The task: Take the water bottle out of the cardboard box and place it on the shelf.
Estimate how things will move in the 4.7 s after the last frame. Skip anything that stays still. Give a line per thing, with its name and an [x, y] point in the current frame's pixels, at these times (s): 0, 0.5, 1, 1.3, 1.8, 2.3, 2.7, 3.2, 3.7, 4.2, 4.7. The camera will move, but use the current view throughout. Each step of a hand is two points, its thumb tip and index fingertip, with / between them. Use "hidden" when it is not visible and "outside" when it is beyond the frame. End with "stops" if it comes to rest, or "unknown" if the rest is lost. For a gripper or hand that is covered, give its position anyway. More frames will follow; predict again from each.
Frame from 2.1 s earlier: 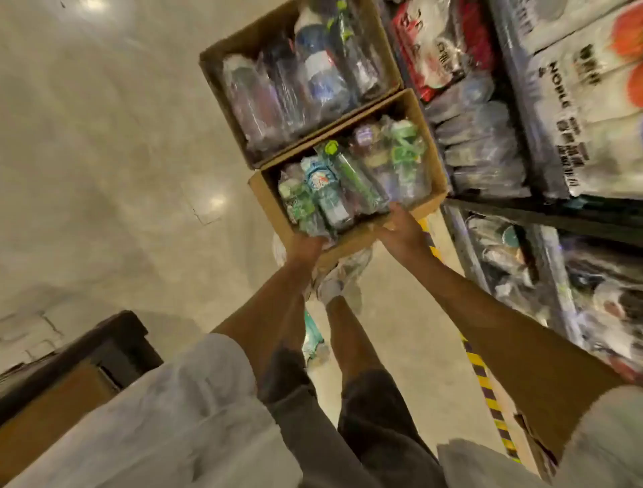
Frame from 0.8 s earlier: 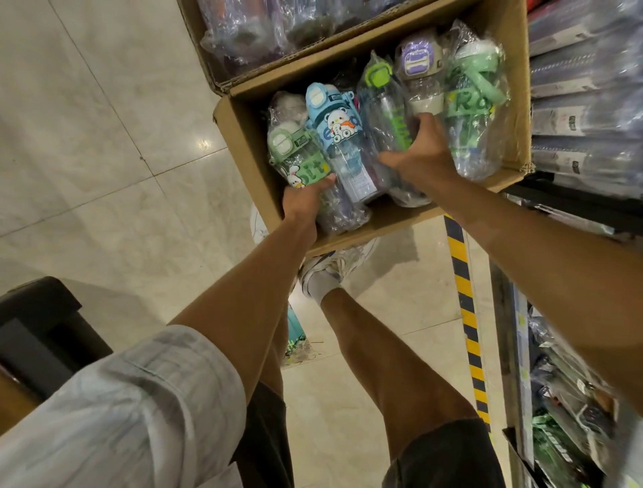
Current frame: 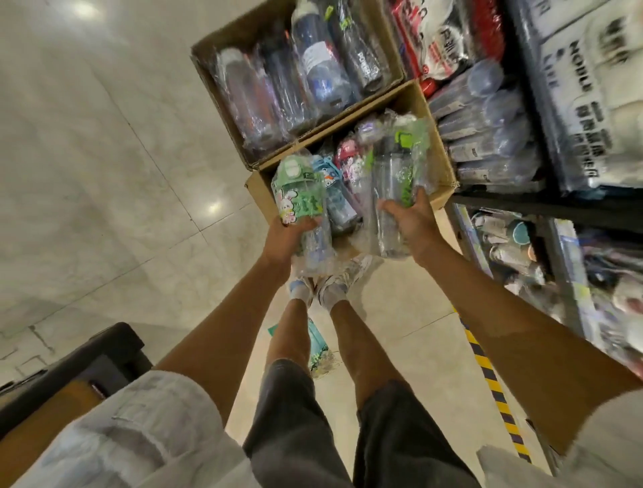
gray bottle with lime-green lid latch: [394, 191] outside hidden hidden hidden hidden hidden hidden hidden hidden hidden
left hand: [318, 225]/[312, 213] [567, 242]/[507, 108] unknown
right hand: [377, 201]/[399, 189] outside unknown

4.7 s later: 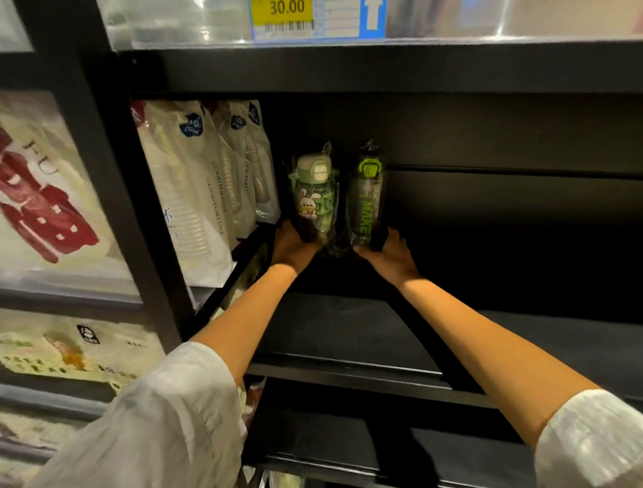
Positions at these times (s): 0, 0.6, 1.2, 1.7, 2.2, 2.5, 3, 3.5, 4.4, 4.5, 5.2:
left hand: [325, 238]/[296, 217] [291, 362]/[262, 340] outside outside outside outside outside outside outside outside outside
right hand: [350, 245]/[383, 227] [326, 372]/[342, 329] outside outside outside outside outside outside outside outside outside

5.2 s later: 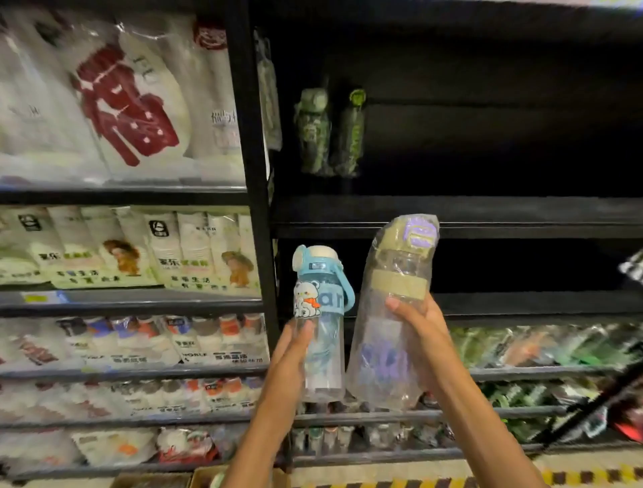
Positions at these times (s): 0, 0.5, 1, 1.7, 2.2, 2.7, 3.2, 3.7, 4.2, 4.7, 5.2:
blue bear-print bottle: [320, 322] [398, 191] [404, 146] [391, 134] stops
tall beige and purple bottle: [394, 310] [486, 178] [468, 140] [434, 130] [426, 125] stops
left hand: [321, 322]/[315, 312] [409, 208]/[392, 190] [419, 160]/[396, 149] [405, 151]/[385, 139] [399, 146]/[378, 134] [400, 147]/[376, 138] [397, 160]/[374, 158] [379, 197]/[348, 190] [257, 389]/[213, 392] outside outside
right hand: [383, 304]/[391, 281] [479, 175]/[485, 160] [453, 141]/[473, 127] [421, 139]/[440, 122] [410, 131]/[431, 115] [408, 128]/[429, 115] [420, 156]/[437, 156] [401, 196]/[398, 183] [286, 360]/[270, 335] outside outside/[239, 487]

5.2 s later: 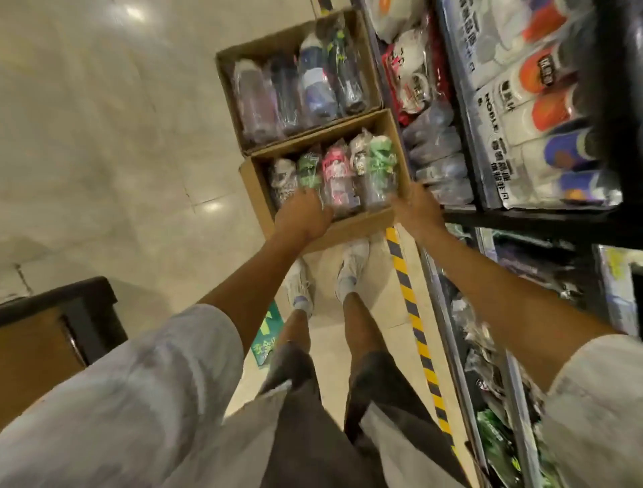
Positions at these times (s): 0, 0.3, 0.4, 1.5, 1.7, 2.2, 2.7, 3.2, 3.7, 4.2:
pink bunny-print bottle: [339, 178] [339, 178] [339, 178] [346, 187] [346, 189] [375, 149] hidden hidden hidden hidden
green bottle with strap and white cap: [381, 171] [381, 171] [381, 171] [387, 164] [400, 167] [520, 194] hidden hidden hidden hidden
left hand: [332, 205]/[319, 205] [340, 205]/[328, 205] [341, 196]/[328, 199] [345, 195]/[350, 197] [341, 199]/[348, 201] [369, 227]/[382, 176] unknown
right hand: [386, 195]/[397, 196] [376, 192]/[387, 190] [373, 186]/[389, 183] [375, 181]/[398, 170] [382, 185]/[402, 178] [457, 220]/[493, 201] unknown

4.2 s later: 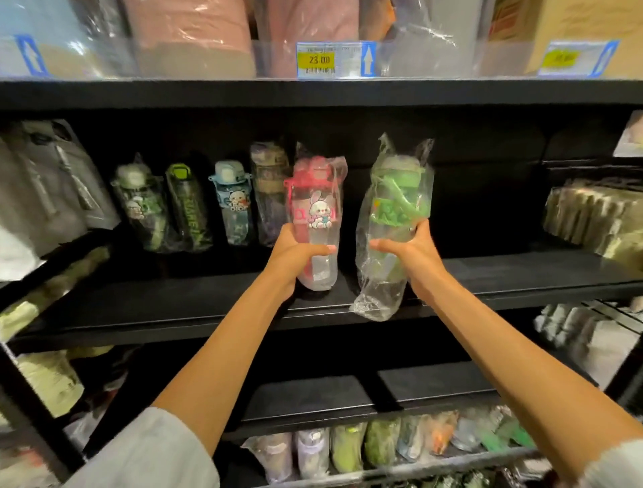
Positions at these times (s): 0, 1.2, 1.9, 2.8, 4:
pink bunny-print bottle: [315, 221] [314, 196] stops
green bottle with strap and white cap: [395, 226] [358, 196] stops
left hand: [337, 249]/[313, 228] [330, 223]/[308, 206] [330, 224]/[308, 207] [237, 307]/[207, 298] outside
right hand: [368, 243]/[399, 217] [340, 220]/[362, 195] [338, 216]/[370, 198] [260, 310]/[261, 280] outside

